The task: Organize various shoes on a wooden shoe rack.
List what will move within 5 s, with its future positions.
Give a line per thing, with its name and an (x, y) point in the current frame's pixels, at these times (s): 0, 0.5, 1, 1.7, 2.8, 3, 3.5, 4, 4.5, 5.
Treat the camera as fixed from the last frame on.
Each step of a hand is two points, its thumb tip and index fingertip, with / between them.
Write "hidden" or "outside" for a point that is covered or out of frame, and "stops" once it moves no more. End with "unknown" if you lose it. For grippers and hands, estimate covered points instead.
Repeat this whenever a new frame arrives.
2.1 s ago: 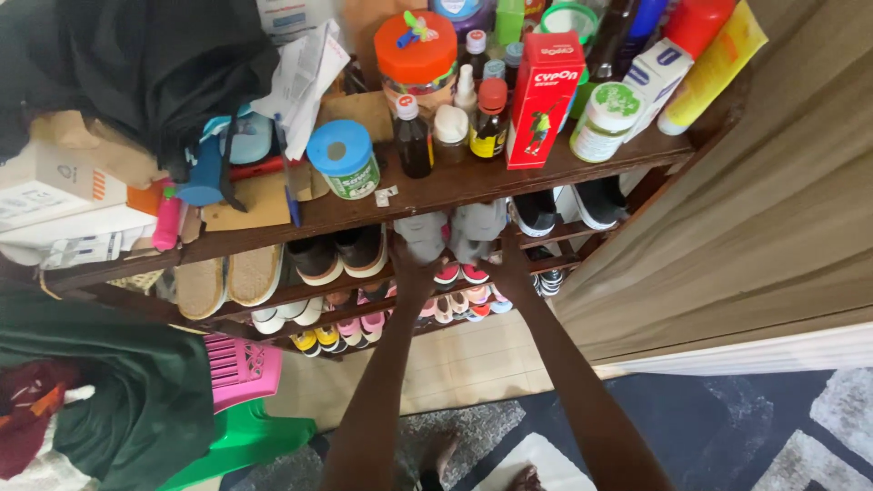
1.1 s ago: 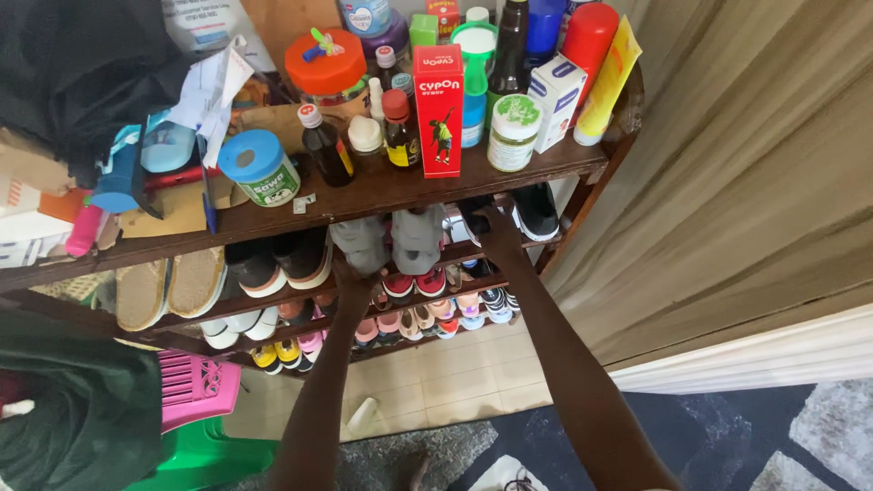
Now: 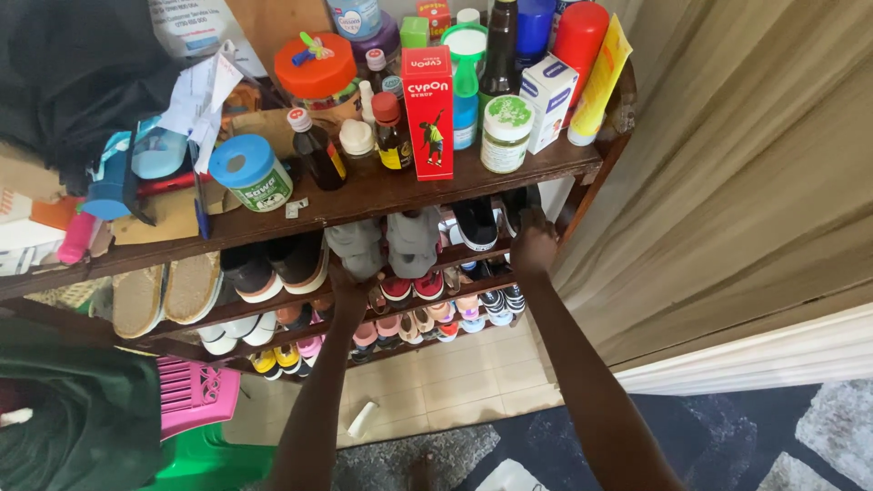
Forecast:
red sneaker with white sole: (427, 285) (427, 285) (427, 285) (424, 303) (422, 303) (422, 306) (425, 318) (437, 320) (494, 294) (494, 283)
black sneaker with white sole: (520, 209) (519, 201) (535, 192) (535, 192) hidden hidden hidden hidden hidden hidden
left hand: (354, 294)/(301, 270) (383, 265)/(332, 244) (387, 264)/(338, 248) (419, 316)/(383, 304) (415, 309)/(387, 298) (414, 315)/(392, 304) (412, 316)/(391, 305) (407, 318)/(389, 308) stops
right hand: (525, 225)/(523, 216) (527, 231)/(539, 193) (509, 259)/(546, 240) (407, 310)/(425, 291) (413, 287)/(437, 278) (416, 286)/(441, 277) (418, 288)/(443, 280) (428, 280)/(448, 270) (500, 265)/(519, 260) (507, 263)/(525, 252)

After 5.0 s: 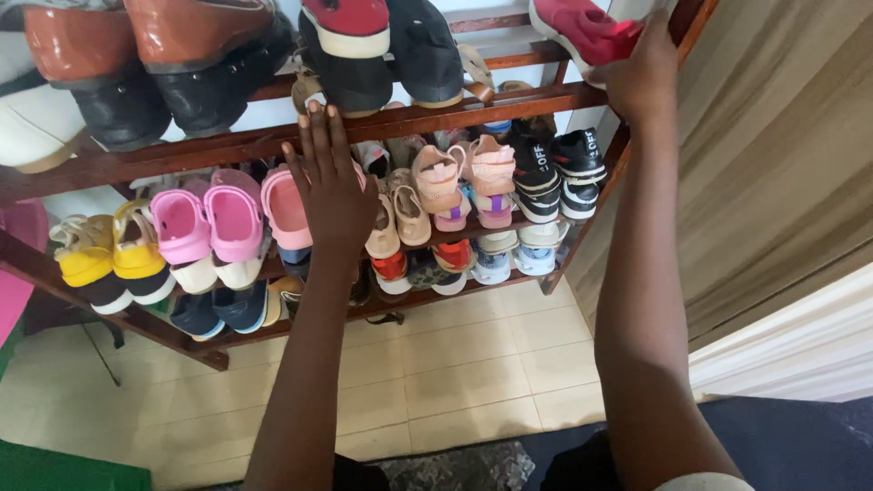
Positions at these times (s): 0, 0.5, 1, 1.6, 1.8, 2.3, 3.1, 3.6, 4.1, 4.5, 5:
red sneaker with white sole: (589, 34) (539, 34) stops
red sneaker with white sole: (346, 23) (346, 23) (406, 16) (491, 7) (527, 13) (499, 30) (491, 37) stops
black slip-on shoe: (426, 52) (426, 52) (426, 52) (426, 52) (426, 52) (426, 52) (384, 33) (394, 27) outside outside (423, 14)
right hand: (592, 71)/(639, 22) (429, 21)/outside unknown

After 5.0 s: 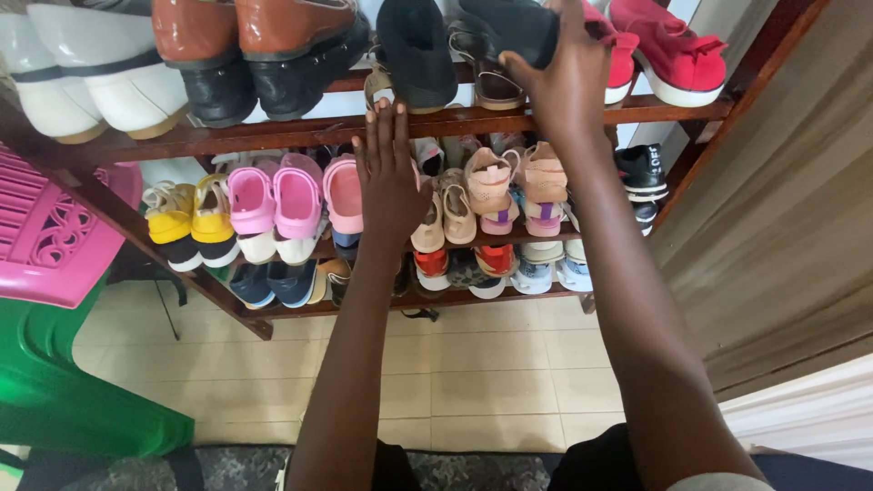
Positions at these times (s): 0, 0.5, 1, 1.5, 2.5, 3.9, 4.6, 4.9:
black slip-on shoe: (511, 27) (491, 47) (505, 55) (505, 55) (505, 55) (568, 37) (686, 32) (669, 32)
black slip-on shoe: (416, 52) (416, 52) (408, 52) (424, 51) (582, 18) hidden (583, 26) (583, 26)
right hand: (509, 57)/(554, 3) (484, 93)/(519, 37) (407, 96)/(444, 30) (410, 80)/(450, 37) (590, 34)/outside (549, 41)/(589, 3) (666, 38)/outside (642, 42)/outside

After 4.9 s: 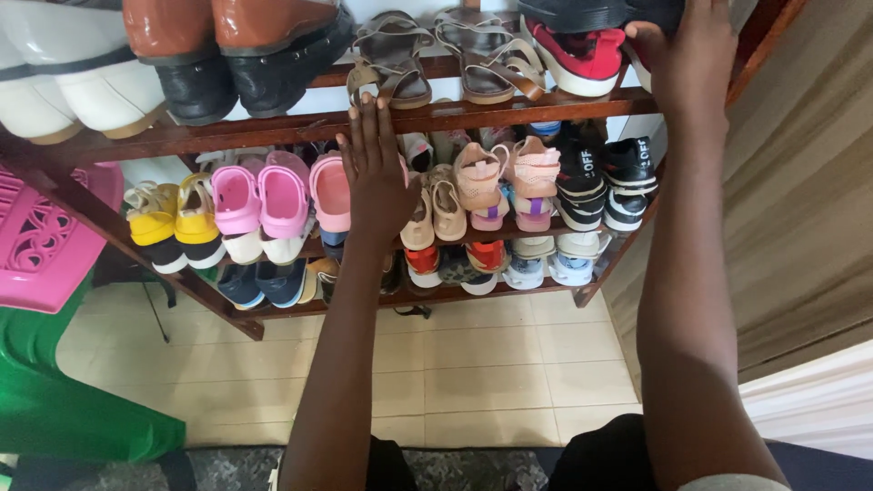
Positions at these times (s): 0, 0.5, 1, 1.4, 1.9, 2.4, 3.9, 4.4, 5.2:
black slip-on shoe: (655, 14) (661, 7) (654, 10) (661, 14) (668, 8) outside stops
tan strappy sandal: (390, 61) (390, 61) (390, 61) (390, 61) (390, 61) (390, 61) (390, 61) (390, 61) (366, 45)
left hand: (424, 175)/(377, 103) (423, 174)/(378, 104) (420, 175)/(378, 104) (421, 173)/(382, 104) (423, 174)/(380, 106) (424, 176)/(382, 110) (304, 154)/(311, 135) (312, 152)/(309, 132) (288, 158)/(290, 108)
right hand: (631, 25)/outside (668, 13)/outside (650, 23)/outside (640, 22)/(675, 22) (647, 20)/outside (607, 20)/outside (235, 75)/(263, 10) (280, 101)/(295, 75) (356, 96)/(390, 50)

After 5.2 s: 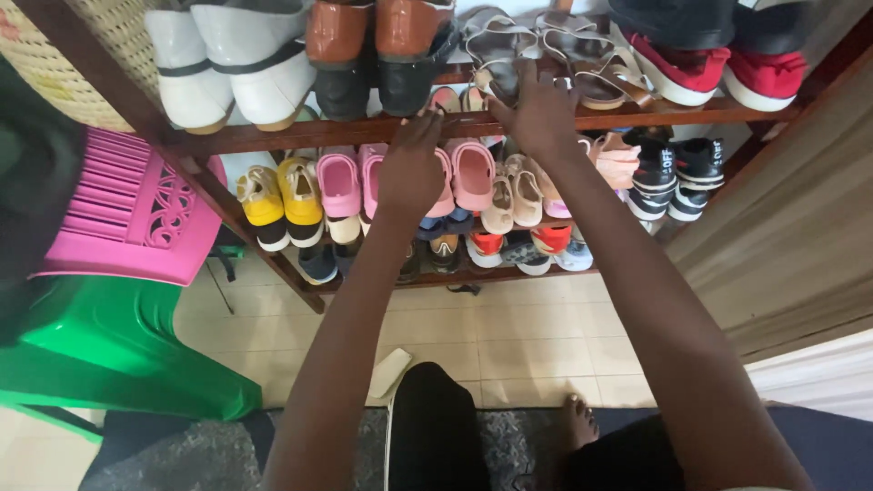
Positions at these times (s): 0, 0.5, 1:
tan strappy sandal: (499, 57) (520, 33) (502, 41)
left hand: (429, 155)/(437, 112) (436, 143)/(440, 102) (449, 146)/(435, 98)
right hand: (488, 103)/(522, 64) (543, 64)/(571, 39) (500, 81)/(539, 55)

